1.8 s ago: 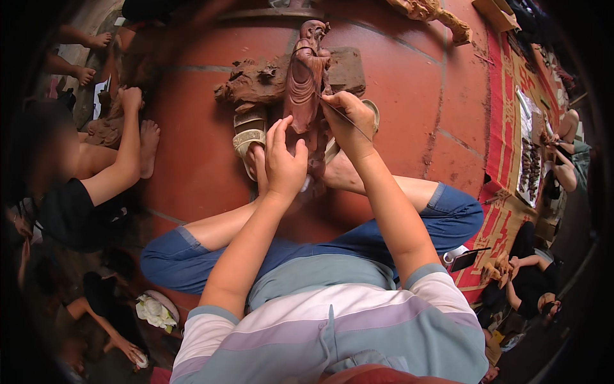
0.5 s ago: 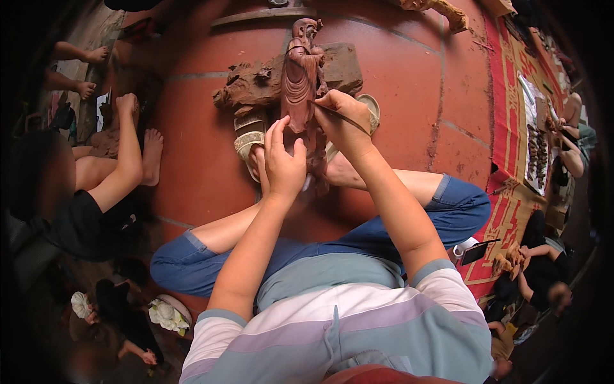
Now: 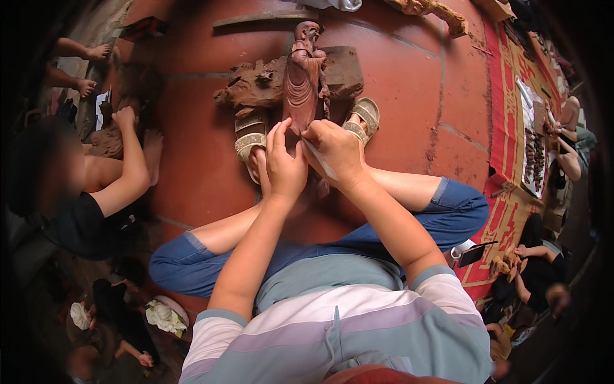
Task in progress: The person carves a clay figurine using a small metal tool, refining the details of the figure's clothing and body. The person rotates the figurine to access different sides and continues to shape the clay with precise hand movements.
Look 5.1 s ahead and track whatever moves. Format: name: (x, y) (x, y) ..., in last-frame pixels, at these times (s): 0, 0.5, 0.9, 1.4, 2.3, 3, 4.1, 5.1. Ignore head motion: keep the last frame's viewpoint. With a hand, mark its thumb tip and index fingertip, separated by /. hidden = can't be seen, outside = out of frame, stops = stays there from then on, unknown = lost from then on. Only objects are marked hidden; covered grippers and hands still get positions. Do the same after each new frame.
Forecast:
flat metal carving blade: (319, 158) (380, 153) (355, 132) (343, 117) (402, 124) (350, 109) (354, 84) (340, 74)
left hand: (298, 142)/(288, 119) (301, 142)/(291, 117) (297, 136)/(295, 126) (295, 126)/(287, 117) (314, 144)/(308, 125) (292, 148)/(275, 120) stops
right hand: (307, 136)/(312, 131) (347, 142)/(347, 136) (331, 124)/(329, 115) (318, 121)/(316, 115) (380, 114)/(374, 105) (315, 114)/(316, 110) (317, 104)/(320, 100) (313, 97)/(316, 91)

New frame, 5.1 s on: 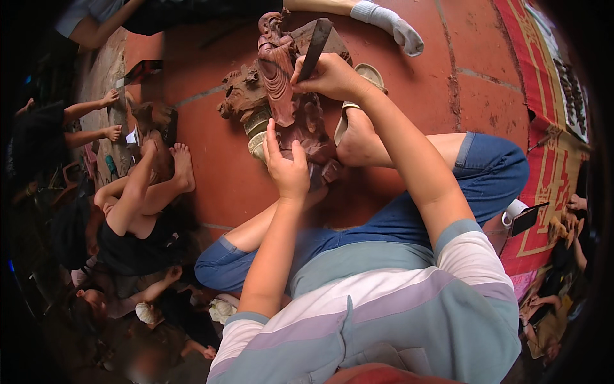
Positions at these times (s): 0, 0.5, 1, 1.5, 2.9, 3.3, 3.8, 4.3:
flat metal carving blade: (313, 52) (328, 51) (332, 55) (332, 64) (371, 89) (378, 108) (356, 100) (328, 121)
left hand: (295, 143)/(270, 120) (295, 142)/(271, 119) (296, 142)/(271, 119) (294, 142)/(271, 120) (302, 138)/(272, 113) (299, 122)/(291, 101) (299, 144)/(280, 129) (303, 143)/(284, 131)
right hand: (295, 84)/(295, 77) (301, 83)/(300, 77) (304, 85)/(306, 80) (303, 88)/(304, 82) (337, 96)/(340, 91) (345, 117)/(347, 107) (322, 102)/(322, 99) (301, 108)/(305, 101)

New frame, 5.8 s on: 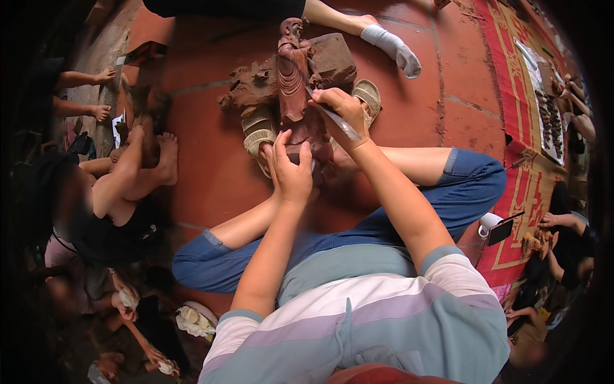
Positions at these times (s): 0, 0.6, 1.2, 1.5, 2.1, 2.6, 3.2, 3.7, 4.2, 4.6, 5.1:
flat metal carving blade: (335, 117) (331, 119) (325, 119) (322, 123) (321, 128) (353, 123) (324, 128) (329, 133) (317, 131) (322, 147) (319, 135)
right hand: (313, 102)/(317, 98) (312, 103)/(313, 96) (308, 103)/(309, 95) (309, 104)/(307, 97) (310, 108)/(310, 102) (320, 109)/(322, 100) (314, 113)/(309, 107) (313, 119)/(312, 116) (310, 124)/(309, 114) stops

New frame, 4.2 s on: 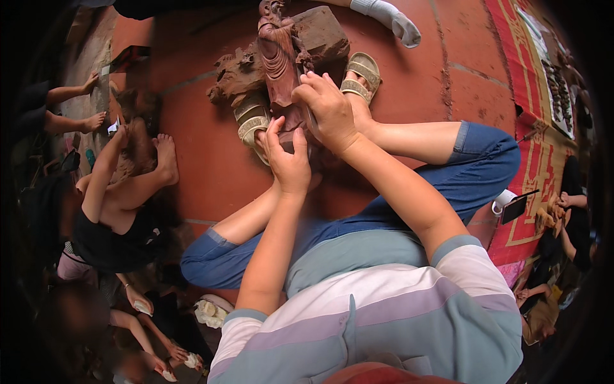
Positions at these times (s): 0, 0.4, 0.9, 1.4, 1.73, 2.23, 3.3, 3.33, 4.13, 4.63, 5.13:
flat metal carving blade: (311, 113) (318, 130) (314, 117) (317, 134) (320, 134) (316, 128) (328, 135) (329, 132) (372, 124) (386, 145) (363, 187)
right hand: (302, 107)/(300, 96) (303, 116)/(302, 105) (302, 112)/(300, 101) (302, 116)/(299, 107) (306, 122)/(302, 109) (304, 120)/(302, 111) (310, 124)/(304, 117) (310, 122)/(304, 115) (348, 120)/(341, 110) (353, 135)/(350, 127) (334, 190)/(333, 181)

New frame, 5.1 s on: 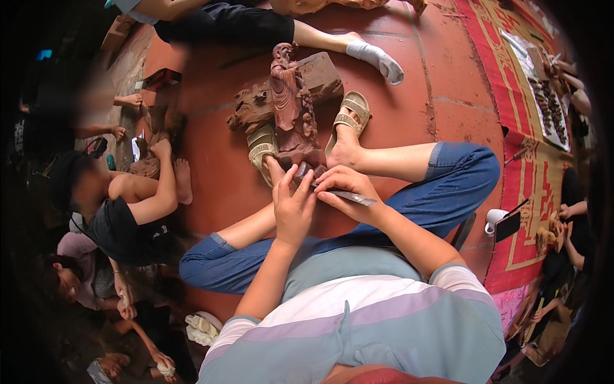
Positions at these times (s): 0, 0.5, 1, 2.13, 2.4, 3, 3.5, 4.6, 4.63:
flat metal carving blade: (346, 196) (335, 169) (344, 159) (372, 153) (470, 164) (564, 209) outside (304, 59) (305, 58)
reddish-brown robed figurine: (291, 106) (291, 106) (291, 106) (293, 103) (294, 101) (295, 104) (293, 103) (307, 100) (306, 101)
left hand: (313, 194)/(311, 173) (312, 195)/(316, 194) (267, 125)/(283, 115) (317, 157)/(281, 144) (319, 149)/(284, 136) (309, 152)/(278, 135) (307, 160)/(282, 144) (152, 92)/(154, 99) (146, 100)/(148, 105)
right hand: (322, 197)/(320, 190) (328, 183)/(320, 178) (336, 164)/(329, 165) (360, 152)/(352, 147) (471, 162)/(463, 151) (568, 216)/(572, 196) outside (305, 84)/(295, 62) (307, 85)/(295, 61)

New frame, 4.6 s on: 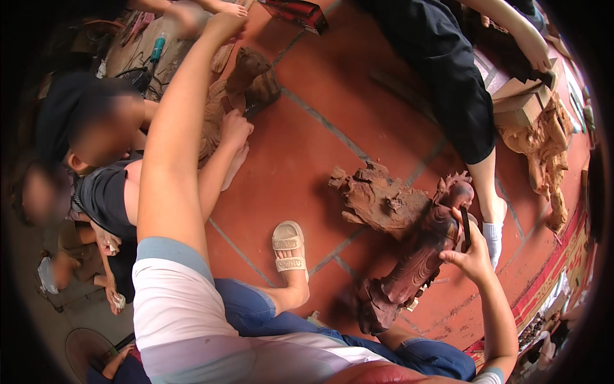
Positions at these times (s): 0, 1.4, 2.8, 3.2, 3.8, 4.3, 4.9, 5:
flat metal carving blade: (466, 228) (474, 241) (472, 247) (470, 249) (469, 241) (463, 238) outside outside
reddish-brown robed figurine: (422, 254) (425, 251) (420, 250) (420, 251) (418, 245) (416, 267) outside outside
flat metal carving blade: hidden (221, 64) (216, 63) (220, 61) (209, 51) outside (326, 260) (326, 258)
left hand: (247, 23)/(245, 31) (217, 78)/(220, 79) (213, 80)/(212, 80) (215, 80)/(215, 81) (205, 61)/(207, 59) (227, 14)/(232, 9) (309, 260)/(318, 253) (307, 258)/(316, 252)
right hand: (439, 257)/(456, 208) (444, 269)/(469, 231) (444, 276)/(470, 229) (443, 277)/(469, 231) (439, 270)/(462, 217) (436, 252)/(454, 206) outside outside

